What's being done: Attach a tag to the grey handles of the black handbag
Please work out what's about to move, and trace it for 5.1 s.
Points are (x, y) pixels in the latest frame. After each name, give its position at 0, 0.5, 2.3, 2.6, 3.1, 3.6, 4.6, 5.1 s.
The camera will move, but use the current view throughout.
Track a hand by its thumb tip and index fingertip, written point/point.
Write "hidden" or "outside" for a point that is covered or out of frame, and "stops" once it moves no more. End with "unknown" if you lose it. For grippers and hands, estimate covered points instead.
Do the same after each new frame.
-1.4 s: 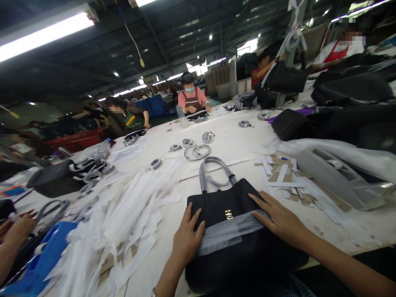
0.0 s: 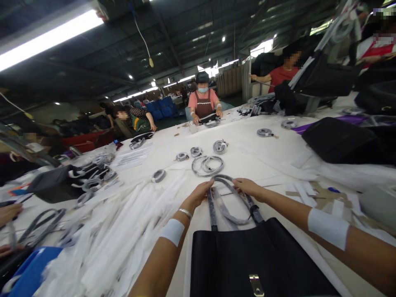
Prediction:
black handbag with grey handles: (251, 260) (248, 250) (235, 221) (244, 243) outside outside outside outside
coiled grey strap with gold clasp: (220, 146) (220, 146) (242, 157) (236, 184) (224, 191) (232, 191) (236, 202) (241, 206)
left hand: (214, 179)/(215, 186) (221, 171)/(219, 176) (204, 172)/(202, 180) (208, 167)/(206, 176) (223, 184)/(223, 192) (221, 190)/(224, 187) (228, 211)/(227, 196) (229, 217)/(230, 203)
right hand: (232, 180)/(231, 184) (228, 168)/(225, 175) (238, 147)/(237, 159) (232, 186)/(228, 189) (217, 204)/(217, 199) (227, 210)/(226, 200) (239, 227)/(232, 217) (248, 228)/(236, 217)

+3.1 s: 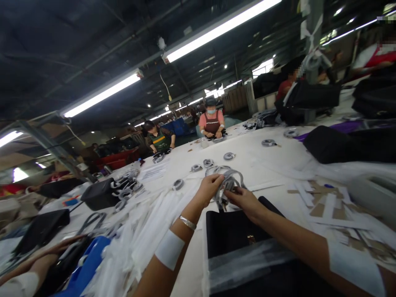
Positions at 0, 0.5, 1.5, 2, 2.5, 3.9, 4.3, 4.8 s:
black handbag with grey handles: (254, 247) (255, 258) (262, 268) (267, 268) (265, 266) (264, 269) (264, 263) (266, 263)
coiled grey strap with gold clasp: (230, 185) (235, 183) (238, 191) (241, 192) (245, 195) (245, 195) (239, 199) (239, 198)
left hand: (226, 176)/(228, 183) (226, 180)/(228, 179) (231, 193)/(230, 185) (232, 197)/(233, 190) (237, 206)/(239, 195) (239, 210)/(239, 198) (235, 207)/(232, 197) (236, 205)/(234, 196)
right hand: (224, 191)/(225, 190) (229, 189)/(229, 186) (236, 198)/(234, 197) (240, 194)/(235, 194) (244, 197)/(240, 196) (246, 202)/(233, 199) (326, 215)/(320, 213) (327, 215)/(318, 214)

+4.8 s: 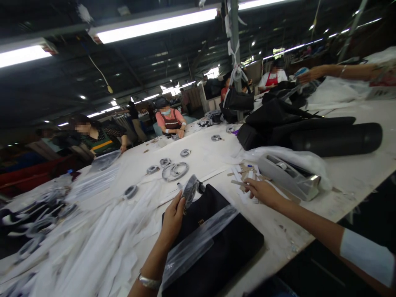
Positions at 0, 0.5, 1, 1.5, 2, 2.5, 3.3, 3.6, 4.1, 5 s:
black handbag with grey handles: (209, 239) (211, 237) (195, 232) (198, 230) (199, 229) (200, 231) (205, 247) (205, 241) (203, 242) (202, 236)
brown and white paper strip: (246, 185) (203, 196) (195, 202) (183, 192) (183, 193) (182, 198) (185, 205) (185, 202) (186, 206) (183, 201)
left hand: (185, 198)/(184, 190) (182, 193)/(185, 186) (179, 197)/(182, 187) (185, 201)/(188, 190) (186, 204)/(191, 193) (186, 205)/(174, 189) (187, 207)/(188, 200) (185, 206)/(187, 201) (182, 208)/(185, 203) (184, 207)/(184, 197)
right hand: (247, 186)/(243, 187) (209, 202)/(207, 202) (198, 206)/(198, 209) (191, 201)/(187, 202) (189, 203)/(187, 209) (187, 201)/(184, 206) (188, 204)/(186, 201) (187, 204)/(186, 203) (186, 206)/(185, 205) (186, 205)/(184, 199)

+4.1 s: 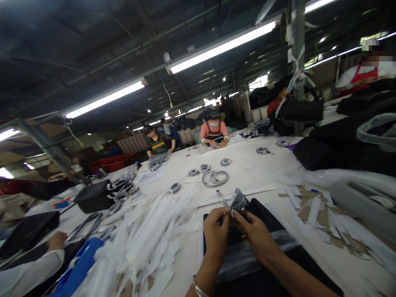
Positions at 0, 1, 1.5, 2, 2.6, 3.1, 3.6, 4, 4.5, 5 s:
black handbag with grey handles: (251, 254) (249, 247) (255, 253) (255, 250) (254, 250) (253, 254) (251, 262) (251, 254) (250, 243) (252, 250)
coiled grey strap with gold clasp: (238, 202) (236, 198) (229, 202) (229, 201) (227, 200) (231, 198) (236, 198) (235, 200) (237, 200) (239, 206)
brown and white paper strip: (232, 211) (229, 206) (225, 210) (225, 209) (224, 207) (228, 204) (233, 207) (233, 207) (235, 209) (231, 202)
piece of clear tape: hidden hidden hidden hidden outside (388, 235) (234, 208) (233, 207) hidden hidden
left hand: (228, 212)/(231, 208) (231, 211)/(230, 202) (231, 212)/(223, 204) (230, 210)/(223, 204) (228, 208)/(221, 202) (232, 207)/(227, 200) (235, 210)/(231, 205) (233, 211)/(231, 206) (235, 214)/(235, 209) (241, 223)/(237, 209)
right hand: (233, 211)/(230, 210) (235, 210)/(230, 205) (276, 212)/(269, 203) outside outside outside/(395, 239) (236, 211)/(237, 211) (236, 210)/(237, 213) (240, 211)/(238, 203) (235, 207)/(234, 205)

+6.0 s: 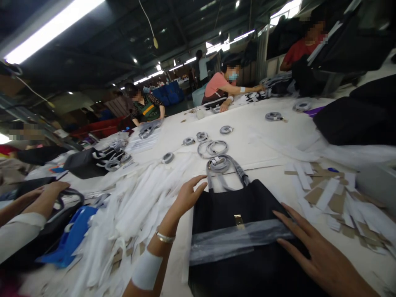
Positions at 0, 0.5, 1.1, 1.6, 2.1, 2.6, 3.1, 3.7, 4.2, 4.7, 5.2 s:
black handbag with grey handles: (244, 235) (250, 239) (252, 240) (251, 222) (240, 215) stops
brown hang tag with string: hidden hidden hidden hidden hidden hidden hidden (147, 166) (200, 163) (217, 172) (207, 183)
left hand: (205, 184)/(207, 176) (198, 225)/(193, 214) (201, 228)/(197, 214) (201, 230)/(193, 213) (133, 240)/(138, 233) (175, 189)/(175, 188) (176, 182)/(173, 181) (143, 160)/(148, 163) (196, 158)/(197, 161) (208, 178)/(207, 181) (204, 177)/(203, 182)
right hand: (280, 239)/(276, 211) (293, 252)/(289, 219) (271, 235)/(259, 215) (203, 190)/(201, 188) unknown

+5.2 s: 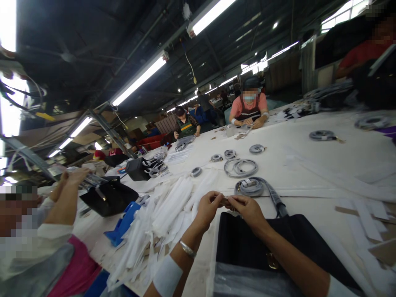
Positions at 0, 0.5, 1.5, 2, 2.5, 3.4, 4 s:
left hand: (224, 194)/(224, 199) (224, 193)/(224, 197) (217, 186)/(217, 187) (221, 188)/(223, 189) (232, 203)/(233, 200) (202, 181)/(202, 185) (223, 180)/(222, 185)
right hand: (227, 198)/(225, 200) (231, 193)/(229, 199) (237, 189)/(236, 197) (238, 188)/(236, 193) (237, 190)/(236, 193) (227, 201)/(225, 189) (231, 198)/(229, 184)

